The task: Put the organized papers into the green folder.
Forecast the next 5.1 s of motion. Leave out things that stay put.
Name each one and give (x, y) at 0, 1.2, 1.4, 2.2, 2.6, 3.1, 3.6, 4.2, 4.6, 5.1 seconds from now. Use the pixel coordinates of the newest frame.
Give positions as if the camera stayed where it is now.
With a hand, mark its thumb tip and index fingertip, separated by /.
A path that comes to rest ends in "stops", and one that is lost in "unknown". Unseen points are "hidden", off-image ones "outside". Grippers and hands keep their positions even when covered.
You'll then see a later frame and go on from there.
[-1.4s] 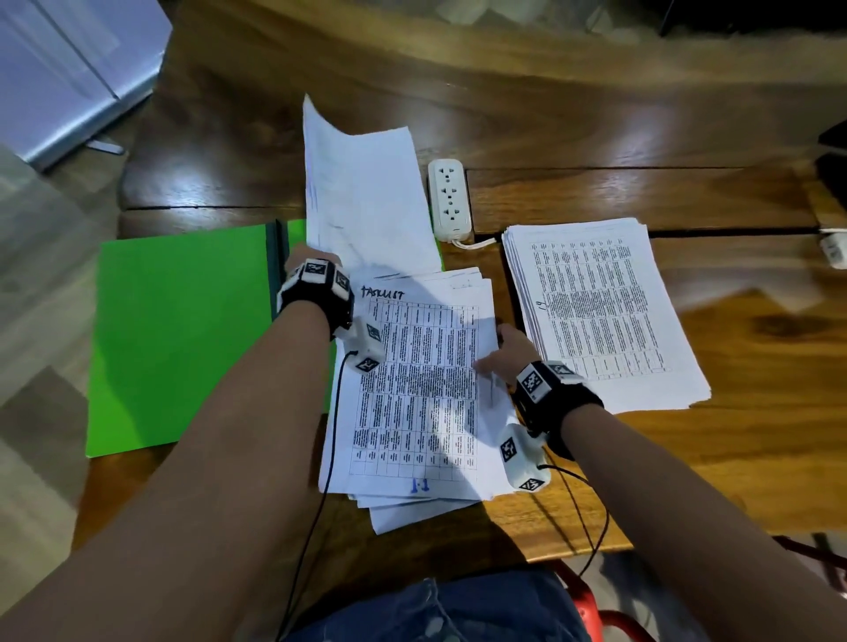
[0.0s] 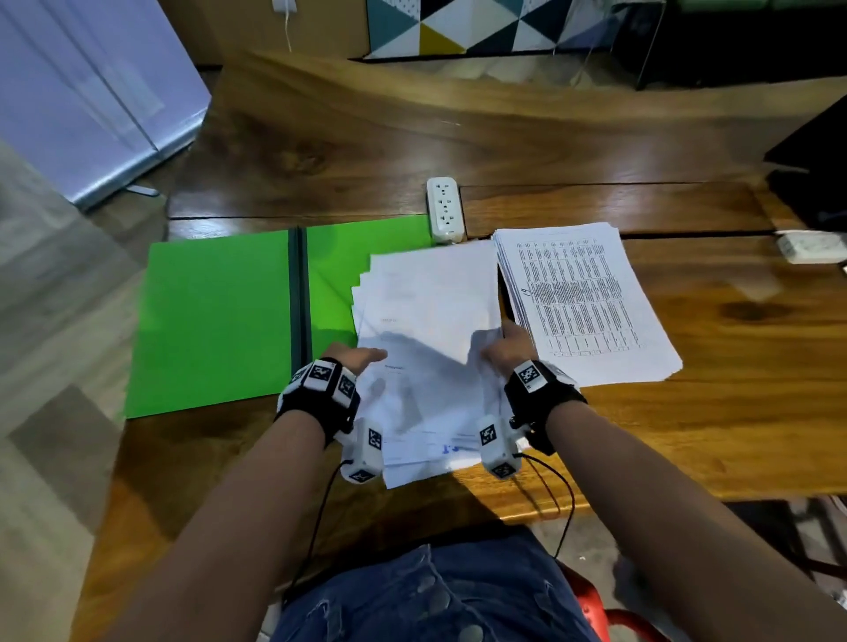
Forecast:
stack of white papers: (429, 357) (546, 271) (574, 302) (578, 316) (591, 277) (617, 221) (635, 206) (640, 206) (601, 216) (585, 211)
left hand: (391, 346)/(359, 356) (505, 276)/(483, 261) (533, 316)/(506, 304) (552, 301)/(508, 307) (564, 281)/(548, 268) (596, 202)/(533, 179) (596, 91)/(566, 131) (631, 127)/(565, 144) (548, 252)/(531, 223) (533, 261)/(515, 233)
right hand: (490, 348)/(481, 334) (620, 250)/(633, 220) (641, 285)/(645, 263) (622, 294)/(644, 292) (634, 281)/(629, 277) (670, 222)/(704, 183) (710, 151)/(741, 100) (742, 146)/(762, 120) (660, 259)/(680, 211) (630, 268)/(640, 236)

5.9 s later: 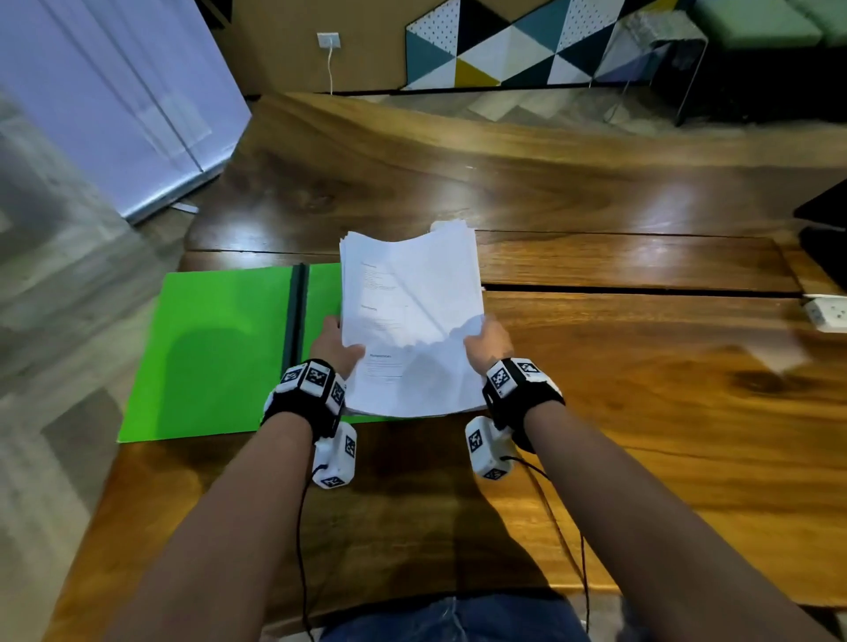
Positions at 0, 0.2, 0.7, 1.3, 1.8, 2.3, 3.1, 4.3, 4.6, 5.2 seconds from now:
stack of white papers: (412, 324) (376, 326) (365, 337) (364, 335) (365, 335) (365, 335) (365, 335) hidden hidden hidden
green folder: (251, 349) (251, 349) (251, 349) (251, 349) (251, 349) (258, 323) (376, 302) (390, 334) (392, 334) (382, 320)
left hand: (361, 347)/(344, 330) (324, 350)/(305, 332) (331, 347)/(288, 323) (323, 342)/(288, 316) (170, 417)/(145, 418) (102, 384)/(76, 376) (357, 370)/(355, 337) (313, 350)/(286, 342) (322, 355)/(290, 338) (315, 345)/(282, 315)
right hand: (478, 342)/(479, 328) (438, 346)/(442, 334) (412, 346)/(442, 319) (407, 353)/(445, 313) (433, 379)/(455, 357) (423, 382)/(442, 357) (383, 323)/(389, 321) (442, 360)/(434, 355) (444, 368)/(435, 356) (422, 347)/(419, 325)

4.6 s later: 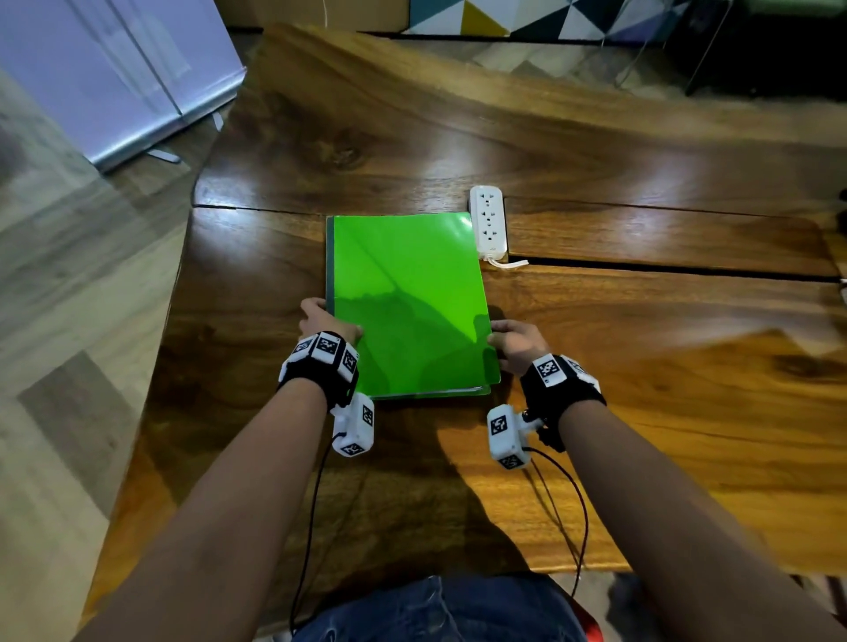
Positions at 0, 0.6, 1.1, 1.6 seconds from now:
green folder: (409, 304) (396, 284) (403, 251) (405, 251)
left hand: (361, 329)/(323, 310) (351, 318)/(312, 284) (377, 303)/(342, 248) (379, 311)/(347, 252)
right hand: (490, 346)/(481, 333) (467, 323)/(460, 299) (442, 309)/(472, 260) (449, 341)/(451, 284)

